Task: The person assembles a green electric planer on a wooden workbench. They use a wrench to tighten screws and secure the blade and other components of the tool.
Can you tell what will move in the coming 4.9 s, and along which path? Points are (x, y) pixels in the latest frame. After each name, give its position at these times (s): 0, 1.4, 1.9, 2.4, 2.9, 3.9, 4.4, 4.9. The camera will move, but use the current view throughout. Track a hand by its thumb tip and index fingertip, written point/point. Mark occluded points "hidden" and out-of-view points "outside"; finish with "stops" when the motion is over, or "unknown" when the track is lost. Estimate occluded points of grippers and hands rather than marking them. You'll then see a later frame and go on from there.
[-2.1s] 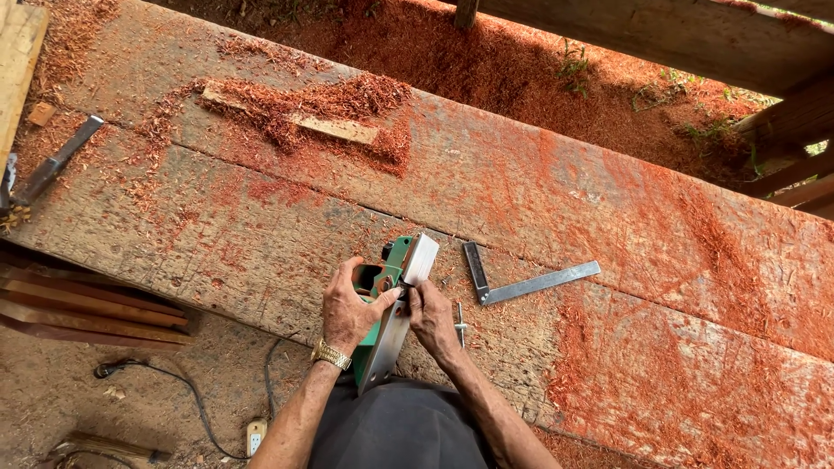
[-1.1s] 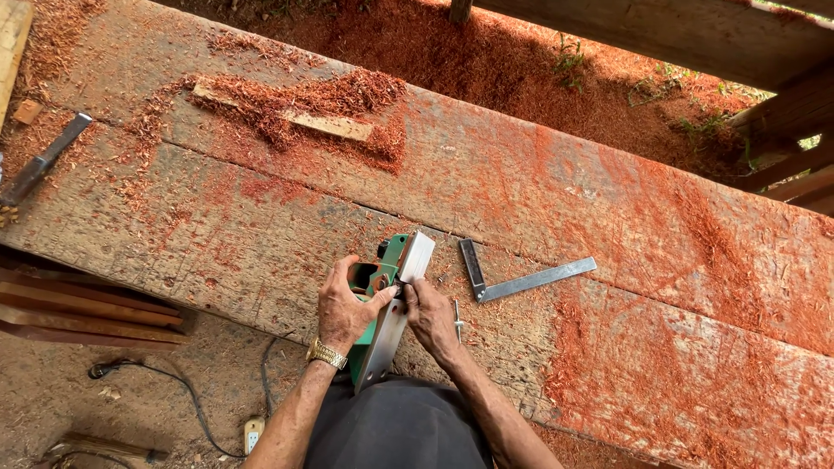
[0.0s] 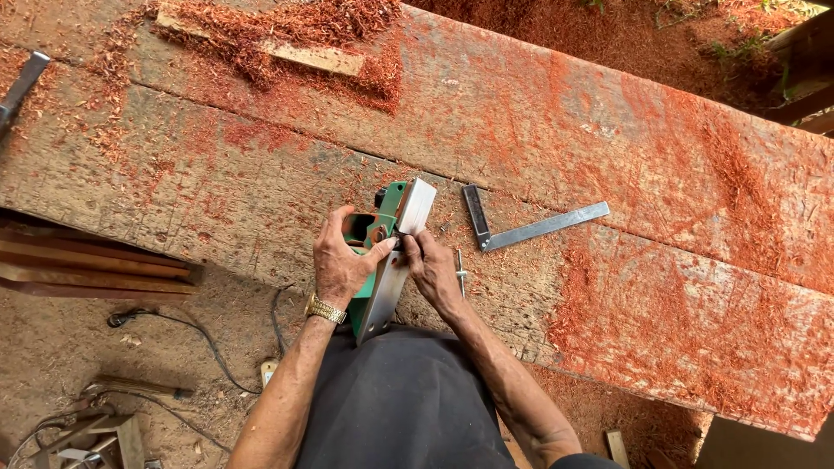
right hand: (407, 241)/(407, 240) (402, 252)/(417, 243) (413, 242)/(416, 250) (407, 258)/(419, 243) (406, 254)/(410, 249) (399, 241)/(406, 246) (399, 237)/(403, 240) (396, 225)/(405, 233)

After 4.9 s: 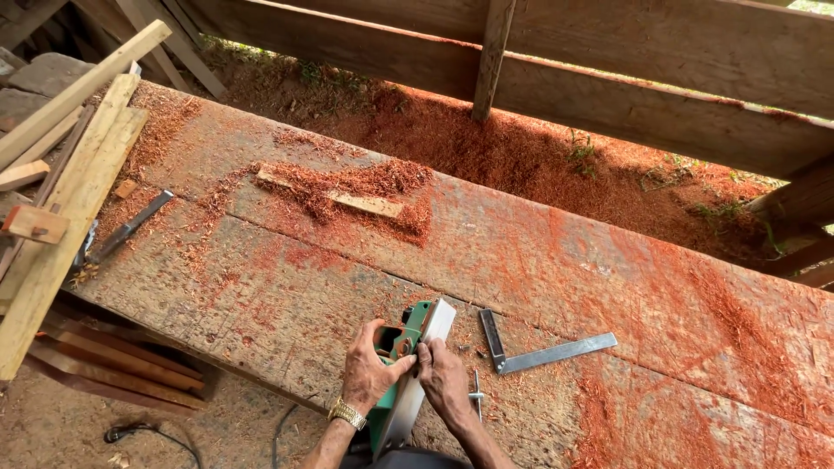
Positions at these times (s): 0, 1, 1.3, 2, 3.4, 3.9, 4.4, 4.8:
right hand: (421, 346)/(427, 355) (420, 355)/(429, 355) (419, 357)/(426, 355) (415, 357)/(423, 359) (420, 365)/(426, 368) (426, 369)/(427, 377) (420, 364)/(420, 372) (421, 366)/(423, 379)

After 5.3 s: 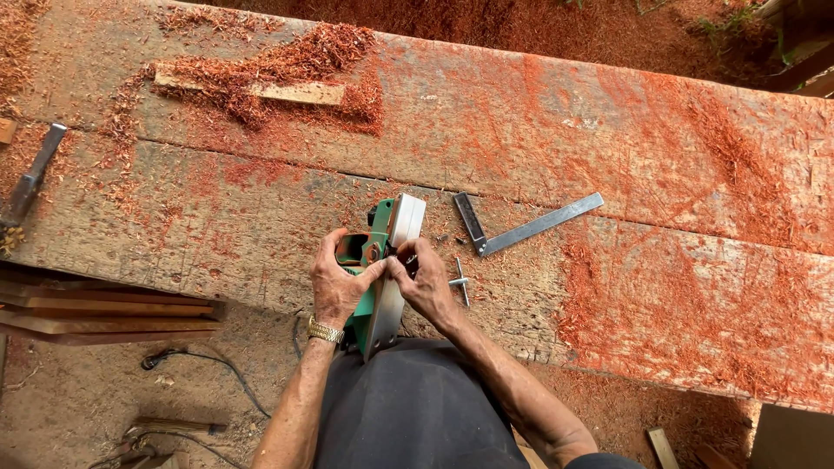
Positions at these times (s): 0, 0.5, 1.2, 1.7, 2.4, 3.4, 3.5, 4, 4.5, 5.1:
dark three-hole blade clamp plate: (400, 258) (400, 258) (400, 257) (397, 261) (381, 255) (534, 174) (524, 194) (512, 194) (538, 197) (476, 260)
left hand: (385, 261)/(344, 230) (382, 263)/(344, 232) (382, 263)/(342, 232) (351, 247)/(331, 234) (343, 239)/(335, 236) (350, 242)/(333, 238) (349, 241)/(334, 237) (352, 243)/(336, 239) (355, 243)/(338, 240) (454, 275)/(455, 235)
right hand: (392, 259)/(400, 253) (398, 250)/(401, 262) (417, 256)/(425, 252) (381, 264)/(402, 261) (376, 257)/(384, 261) (538, 195)/(540, 195) (526, 203)/(528, 205) (526, 209)/(524, 210) (534, 216)/(538, 215) (465, 279)/(495, 238)

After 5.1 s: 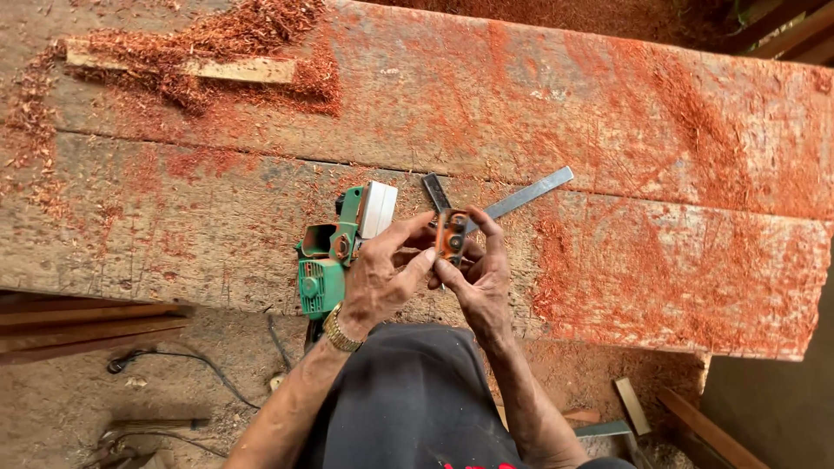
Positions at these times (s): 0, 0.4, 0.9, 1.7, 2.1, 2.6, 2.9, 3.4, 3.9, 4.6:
dark three-hole blade clamp plate: (452, 237) (448, 246) (444, 259) (449, 251) (451, 229) (462, 225) (462, 233) (465, 237) (464, 238) (477, 221)
left hand: (430, 256)/(429, 212) (441, 284)/(442, 225) (432, 270)/(436, 247) (444, 263)/(438, 241) (442, 234)/(440, 224) (441, 231)/(443, 218) (443, 235)/(450, 226) (457, 227)/(463, 227) (454, 221)/(465, 230) (431, 196)/(469, 230)
right hand: (442, 258)/(470, 212) (437, 257)/(461, 220) (450, 235)/(463, 236) (449, 234)/(455, 227) (477, 223)/(475, 212) (476, 225)/(480, 214) (479, 236)/(478, 226) (461, 248)/(467, 235) (457, 252)/(463, 250) (489, 229)/(490, 233)

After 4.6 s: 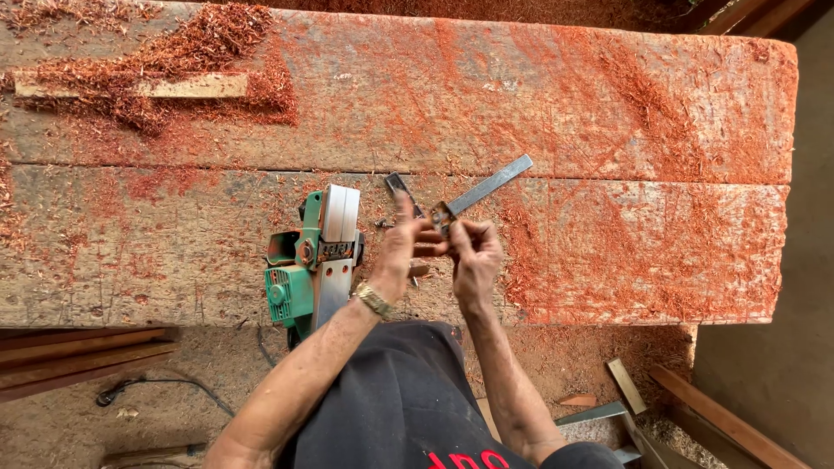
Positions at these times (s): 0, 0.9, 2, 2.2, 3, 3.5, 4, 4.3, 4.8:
green electric planer: (314, 263) (314, 263) (298, 264) (300, 266) (309, 262) (302, 263) (294, 263) (305, 258) (318, 254)
dark three-hole blade clamp plate: (444, 219) (433, 150) stops
silver planer blade: (336, 250) (336, 250) (305, 253) (308, 255) (272, 266) (205, 283) (330, 263) (334, 281) (334, 281)
left hand: (396, 200)/(439, 229) (291, 261)/(245, 239) (305, 255)/(288, 235) (307, 255)/(288, 234) (313, 254)/(297, 235) (308, 252)/(289, 235) (299, 254)/(271, 225) (320, 258)/(271, 223) (290, 275)/(297, 262)
right hand: (457, 226)/(459, 229) (376, 248)/(375, 238) (379, 241)/(379, 230) (379, 237)/(381, 241) (354, 243)/(366, 241) (347, 251)/(357, 246) (441, 231)/(456, 229) (420, 228)/(426, 236) (379, 231)/(368, 224)

